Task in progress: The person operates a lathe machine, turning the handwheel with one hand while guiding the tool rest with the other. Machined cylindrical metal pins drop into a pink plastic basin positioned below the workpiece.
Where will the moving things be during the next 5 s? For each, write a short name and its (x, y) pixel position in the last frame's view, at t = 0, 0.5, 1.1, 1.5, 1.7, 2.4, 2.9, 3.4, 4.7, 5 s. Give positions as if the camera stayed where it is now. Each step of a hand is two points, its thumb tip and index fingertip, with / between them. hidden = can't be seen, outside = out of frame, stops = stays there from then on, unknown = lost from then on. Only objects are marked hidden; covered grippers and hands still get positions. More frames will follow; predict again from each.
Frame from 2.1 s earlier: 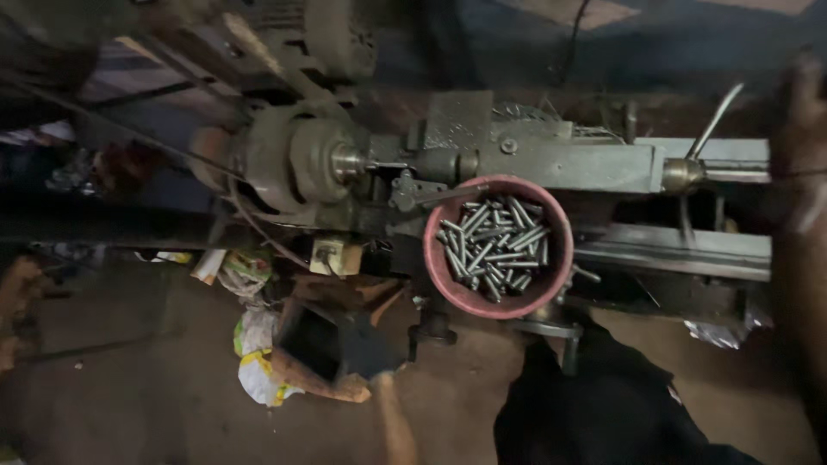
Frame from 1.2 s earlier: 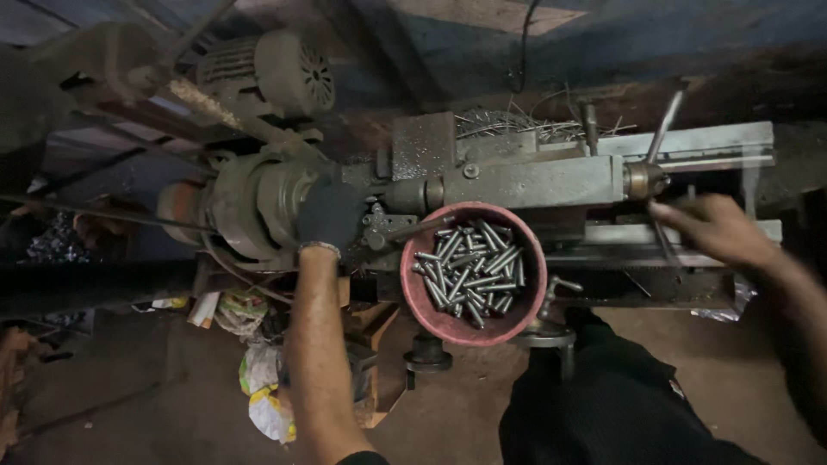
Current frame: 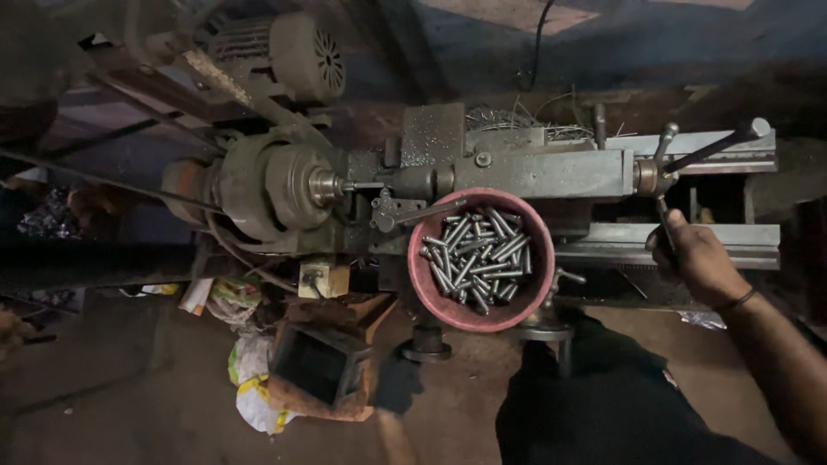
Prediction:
spoked tailstock handwheel: (656, 177) (661, 180) (654, 184) (644, 185) (641, 184) (641, 185) (640, 187) (642, 188) (655, 176) (656, 176)
metal pin: hidden hidden hidden hidden hidden (325, 187) hidden hidden (364, 187) (364, 187)
left hand: (421, 367)/(419, 351) (423, 359)/(403, 345) (384, 339)/(373, 325) (443, 262)/(445, 253) (449, 267)/(457, 257) (315, 178)/(322, 179) (351, 183)/(352, 182) (353, 191)/(357, 193) (426, 374)/(430, 370) (427, 358)/(410, 344)
right hand: (675, 211)/(652, 248) (658, 227)/(661, 256) (741, 96)/(744, 76) (651, 160)/(648, 146) (643, 176)/(644, 149) (644, 193)/(647, 165) (641, 195)/(648, 176) (680, 212)/(671, 217) (661, 208)/(654, 214) (662, 207)/(652, 216)

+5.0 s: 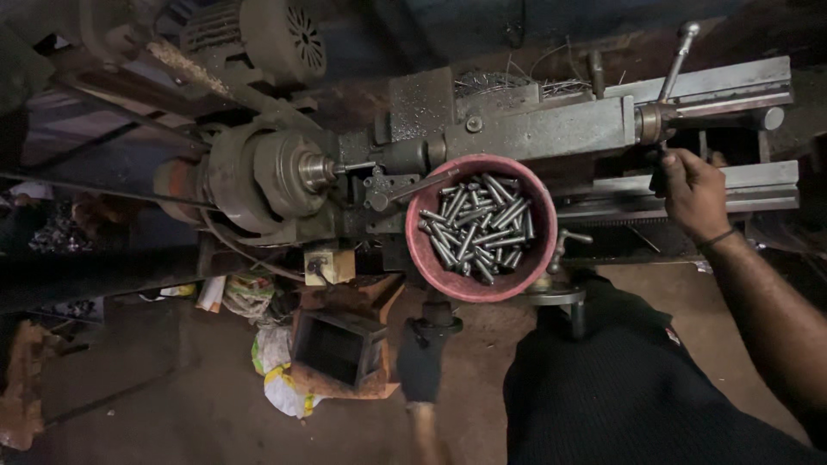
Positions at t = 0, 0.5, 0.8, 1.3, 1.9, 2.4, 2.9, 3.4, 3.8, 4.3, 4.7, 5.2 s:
spoked tailstock handwheel: (659, 123) (662, 129) (657, 129) (652, 127) (643, 133) (642, 134) (643, 131) (647, 128) (653, 125) (656, 127) (655, 132) (647, 128)
metal pin: hidden hidden hidden hidden (342, 182) (348, 177) (352, 172) stops
left hand: (439, 333)/(422, 321) (460, 325)/(429, 322) (404, 321)/(381, 326) (464, 229)/(469, 216) (365, 183)/(362, 177) (349, 173)/(360, 167) (347, 172)/(356, 164) (405, 331)/(402, 316) (448, 341)/(440, 333) (431, 326)/(399, 325) (422, 329)/(382, 331) (475, 235)/(456, 218)
right hand: (667, 155)/(657, 166) (649, 171)/(662, 183) (677, 68)/(684, 51) (668, 88)/(691, 56) (650, 129)/(649, 107) (648, 150)/(652, 132) (702, 160)/(691, 168) (655, 162)/(642, 180) (661, 160)/(652, 181) (654, 169)/(655, 185) (642, 139)/(656, 135) (665, 88)/(681, 52)

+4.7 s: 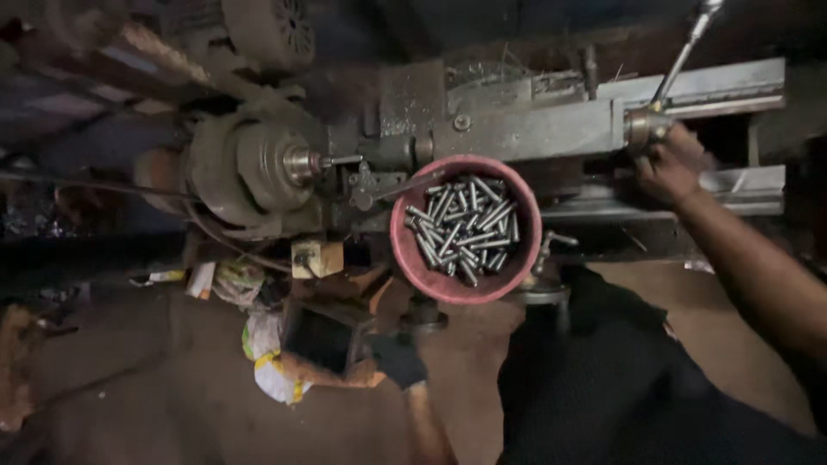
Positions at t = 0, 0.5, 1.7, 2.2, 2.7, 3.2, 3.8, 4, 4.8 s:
spoked tailstock handwheel: (649, 129) (641, 126) (633, 136) (635, 131) (640, 130) (652, 124) (658, 123) (657, 124) (644, 129)
left hand: (410, 321)/(370, 322) (461, 233)/(442, 215) (337, 166)/(343, 156) (341, 166)/(339, 156) (395, 323)/(392, 308) (413, 328)/(415, 314) (427, 308)/(409, 301) (425, 324)/(409, 320) (458, 231)/(446, 232)
right hand: (636, 136)/(650, 132) (660, 85)/(679, 48) (641, 153)/(642, 133) (698, 151)/(681, 157) (662, 148)/(645, 184) (678, 146)/(647, 181) (647, 174)/(657, 196) (632, 135)/(642, 136) (676, 118)/(687, 83)

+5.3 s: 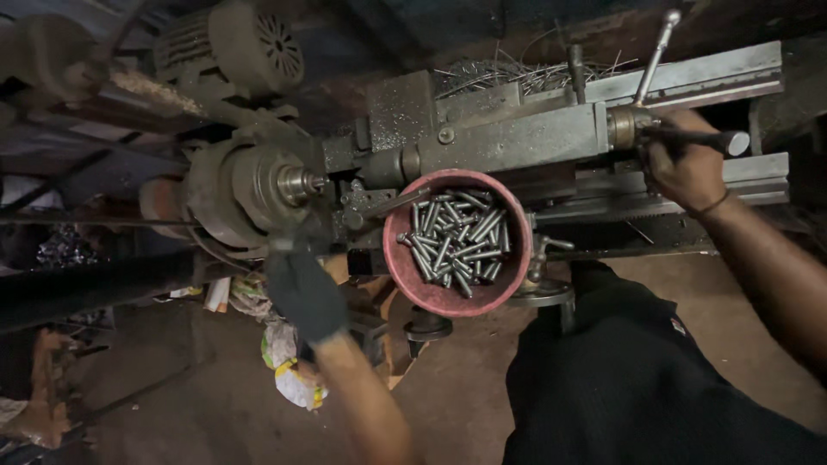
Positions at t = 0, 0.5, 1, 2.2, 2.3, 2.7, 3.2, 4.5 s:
spoked tailstock handwheel: (633, 127) (633, 127) (635, 125) (646, 115) (647, 116) (653, 117) (645, 116) (631, 123)
metal pin: (280, 244) hidden hidden (344, 173) (344, 173) (344, 173) (344, 173) hidden
left hand: (317, 239)/(309, 226) (334, 183)/(346, 173) (341, 180)/(340, 170) (438, 333)/(406, 323) (446, 334)/(407, 328) (449, 324)/(422, 318) (395, 308)/(380, 292) (331, 176)/(333, 173)
right hand: (650, 137)/(653, 125) (654, 114)/(643, 83) (715, 125)/(696, 165) (642, 158)/(646, 172) (642, 159)/(645, 170) (638, 160)/(659, 173) (717, 20)/outside (650, 87)/(653, 58)

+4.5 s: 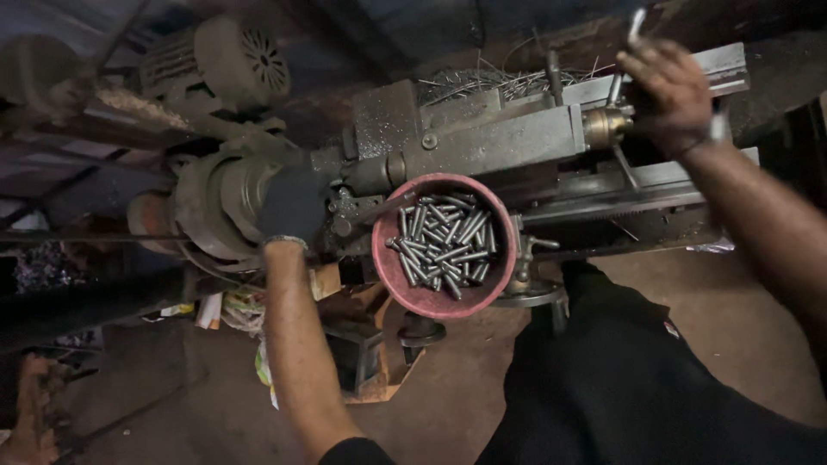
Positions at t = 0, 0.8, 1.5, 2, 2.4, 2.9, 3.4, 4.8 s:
spoked tailstock handwheel: (607, 125) (610, 122) (620, 114) (625, 112) (633, 114) (620, 126) (601, 127) (595, 123)
left hand: (319, 187)/(321, 184) (317, 188)/(321, 180) (447, 358)/(445, 327) (426, 330)/(415, 325) (420, 326)/(410, 317) (427, 346)/(419, 343) (433, 274)/(408, 259) (467, 214)/(437, 183)
right hand: (623, 91)/(624, 63) (676, 158)/(663, 146) (651, 163)/(631, 188) (633, 177)/(638, 187) (635, 179)/(654, 195) (634, 76)/(666, 38) (622, 104)/(619, 78) (606, 128)/(610, 102)

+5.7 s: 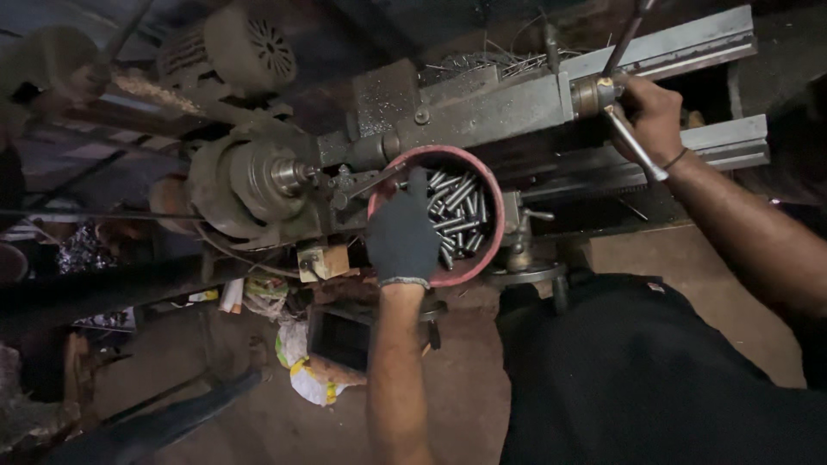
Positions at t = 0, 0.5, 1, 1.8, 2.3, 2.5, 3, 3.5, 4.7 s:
spoked tailstock handwheel: (598, 96) (597, 97) (601, 99) (623, 96) (634, 98) (641, 97) (635, 97) (632, 89) (639, 87)
left hand: (414, 209)/(418, 180) (434, 197)/(423, 191) (416, 199)/(418, 184) (329, 163)/(327, 157) (333, 174)/(339, 168) (333, 176)/(340, 169) (335, 224)/(331, 219) (424, 346)/(418, 342) (428, 315)/(411, 309)
right hand: (604, 101)/(611, 81) (604, 100)/(609, 83) (604, 105)/(610, 85) (631, 112)/(631, 90) (634, 113)/(629, 107) (693, 118)/(687, 141) (643, 125)/(639, 131) (646, 120)/(639, 142) (646, 123)/(641, 146)

